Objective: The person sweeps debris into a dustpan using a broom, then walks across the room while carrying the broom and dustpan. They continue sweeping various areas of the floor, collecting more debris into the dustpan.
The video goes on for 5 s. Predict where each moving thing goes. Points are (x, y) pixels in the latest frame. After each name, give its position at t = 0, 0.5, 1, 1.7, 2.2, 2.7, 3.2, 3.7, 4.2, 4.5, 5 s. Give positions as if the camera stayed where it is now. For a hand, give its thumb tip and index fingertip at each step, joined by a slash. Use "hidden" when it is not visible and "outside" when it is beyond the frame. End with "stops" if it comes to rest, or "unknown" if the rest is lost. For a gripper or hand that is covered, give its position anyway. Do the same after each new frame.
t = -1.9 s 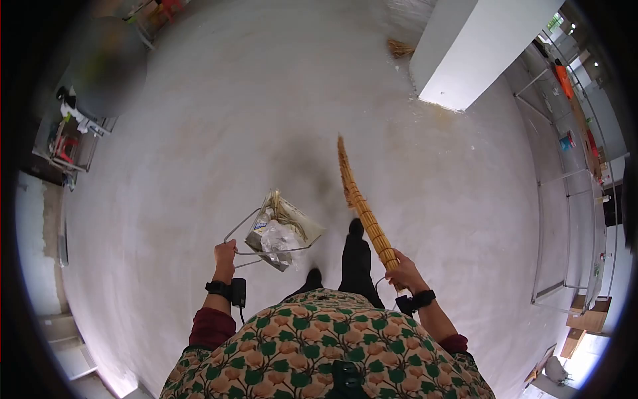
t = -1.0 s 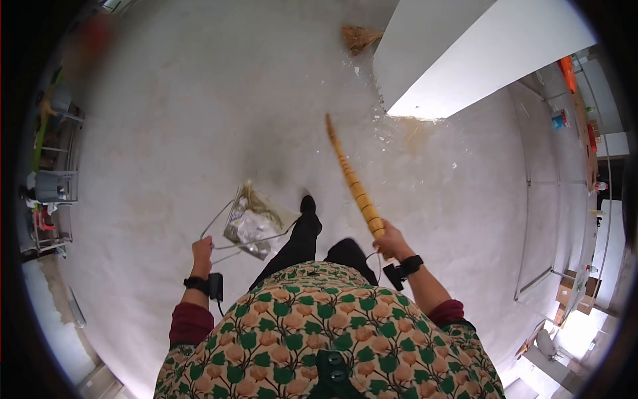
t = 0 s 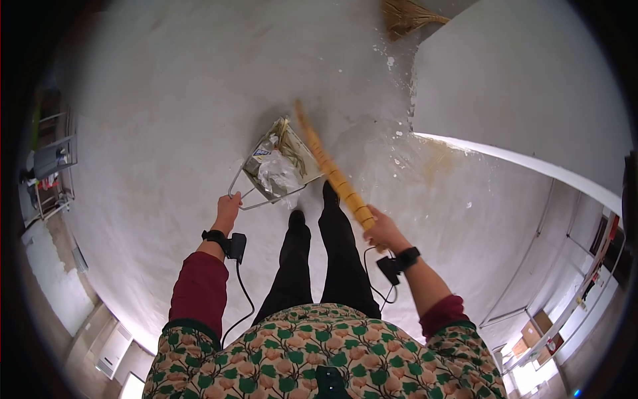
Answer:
straw broom: (333, 174) (299, 167) (321, 115) (284, 53) outside outside outside hidden hidden hidden hidden
metal dustpan with wire handle: (280, 163) (263, 170) (264, 162) (256, 99) (253, 9) outside outside hidden hidden hidden hidden
left hand: (239, 193)/(240, 204) (249, 188)/(250, 197) (241, 175)/(244, 179) (234, 129)/(232, 127) (220, 28)/(224, 35) outside outside unknown
right hand: (366, 233)/(367, 208) (339, 219)/(336, 201) (378, 177)/(371, 158) (372, 83)/(352, 62) outside outside outside unknown

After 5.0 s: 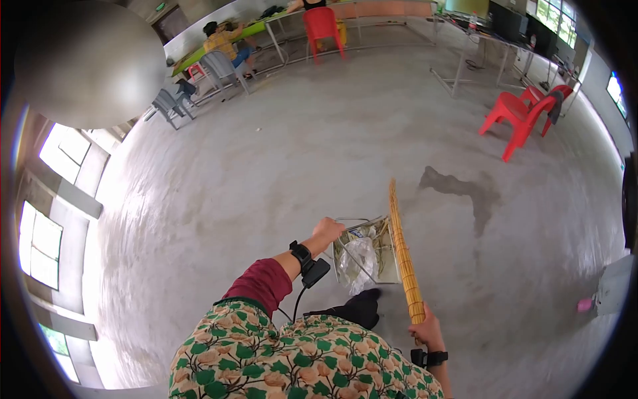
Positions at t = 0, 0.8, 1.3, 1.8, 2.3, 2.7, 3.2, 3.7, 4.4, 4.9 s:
straw broom: (404, 257) (460, 265) (478, 242) (517, 285) (558, 243) (573, 207) (598, 254) (596, 213) (600, 194) (598, 172)
metal dustpan with wire handle: (364, 253) (425, 228) (430, 208) (454, 200) (500, 204) (534, 198) (563, 193) (568, 182) (579, 167) (577, 163)
left hand: (341, 229)/(339, 234) (395, 193)/(390, 196) (401, 170)/(396, 172) (432, 165)/(428, 168) (474, 163)/(473, 163) (513, 158)/(513, 158) (551, 157)/(551, 158) (559, 162)/(560, 163) (571, 144)/(572, 144) (569, 141)/(570, 140)
right hand: (412, 327)/(419, 307) (440, 327)/(456, 311) (462, 311)/(475, 295) (498, 338)/(508, 328) (560, 285)/(559, 276) (585, 246)/(580, 241) (601, 271)/(599, 272) (605, 239)/(603, 238) (607, 206)/(605, 208) (604, 183)/(602, 184)

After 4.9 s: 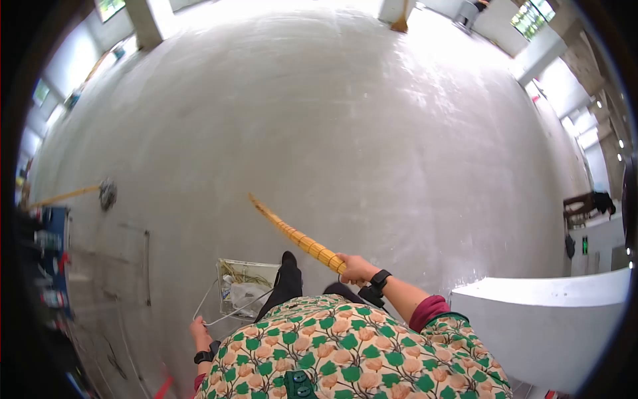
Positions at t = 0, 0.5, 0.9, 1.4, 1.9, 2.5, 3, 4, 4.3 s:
straw broom: (299, 238) (324, 157) (240, 126) (262, 68) (184, 67) (176, 43) (125, 66) (96, 75) (87, 79)
metal dustpan with wire handle: (246, 288) (230, 203) (219, 143) (196, 118) (176, 91) (148, 82) (125, 76) (94, 82) (86, 84)
left hand: (199, 316)/(199, 320) (178, 229)/(180, 234) (178, 174)/(180, 177) (168, 140)/(169, 145) (152, 111)/(152, 112) (131, 97)/(133, 97) (111, 90)/(112, 88) (83, 93)/(84, 93) (77, 94)/(78, 93)
right hand: (344, 279)/(337, 259) (347, 193)/(346, 183) (288, 139)/(279, 132) (284, 79)/(281, 76) (218, 56)/(210, 59) (194, 36)/(192, 38) (146, 47)/(141, 54) (108, 61)/(105, 66) (99, 63)/(96, 69)

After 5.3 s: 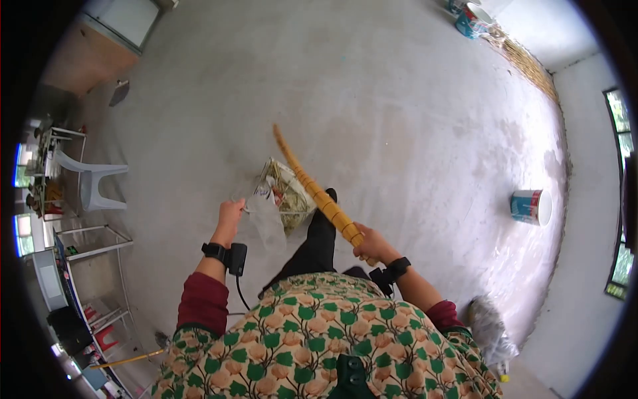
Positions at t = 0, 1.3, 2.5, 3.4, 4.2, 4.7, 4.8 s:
straw broom: (319, 196) (360, 21) outside outside outside outside outside
metal dustpan with wire handle: (284, 196) (308, 35) outside outside outside stops
left hand: (243, 203)/(242, 211) (281, 38)/(280, 42) outside outside outside stops
right hand: (358, 253)/(353, 229) (369, 34)/(372, 34) outside outside outside outside outside

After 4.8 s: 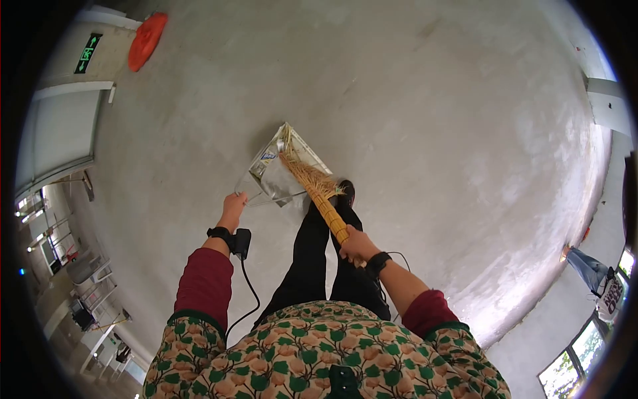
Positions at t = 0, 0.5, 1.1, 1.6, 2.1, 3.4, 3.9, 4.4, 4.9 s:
straw broom: (320, 198) (386, 149) (511, 80) (533, 62) (541, 30) hidden hidden hidden hidden
metal dustpan with wire handle: (287, 165) (314, 144) (422, 46) (468, 9) outside hidden hidden hidden hidden
left hand: (245, 195)/(246, 203) (266, 144)/(265, 150) (375, 24)/(372, 30) outside outside unknown
right hand: (346, 254)/(351, 233) (393, 232)/(402, 204) (508, 119)/(510, 112) (538, 96)/(537, 94) (548, 54)/(546, 52) unknown

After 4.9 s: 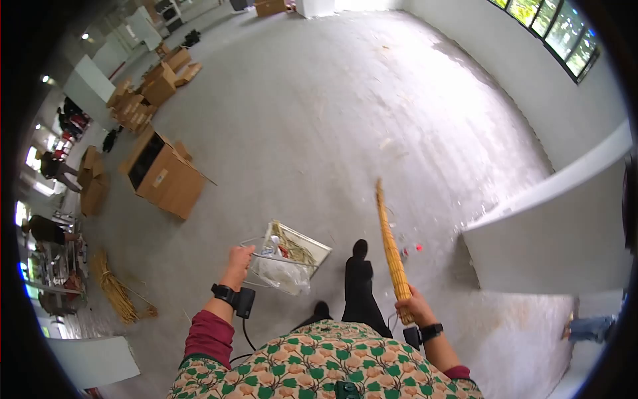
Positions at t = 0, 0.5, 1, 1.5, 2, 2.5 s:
straw broom: (391, 249) (416, 164) (413, 150) (403, 116) (385, 113) (374, 113)
metal dustpan with wire handle: (289, 257) (328, 148) (346, 118) (343, 116) (340, 120) (333, 116)
left hand: (253, 247)/(249, 255) (291, 144)/(286, 148) (324, 121)/(319, 121) (320, 121)/(318, 123) (320, 130)/(318, 132) (322, 127)/(320, 130)
right hand: (397, 305)/(400, 292) (418, 200)/(419, 196) (405, 168)/(408, 169) (418, 133)/(418, 133) (419, 120)/(413, 119) (411, 116)/(403, 116)

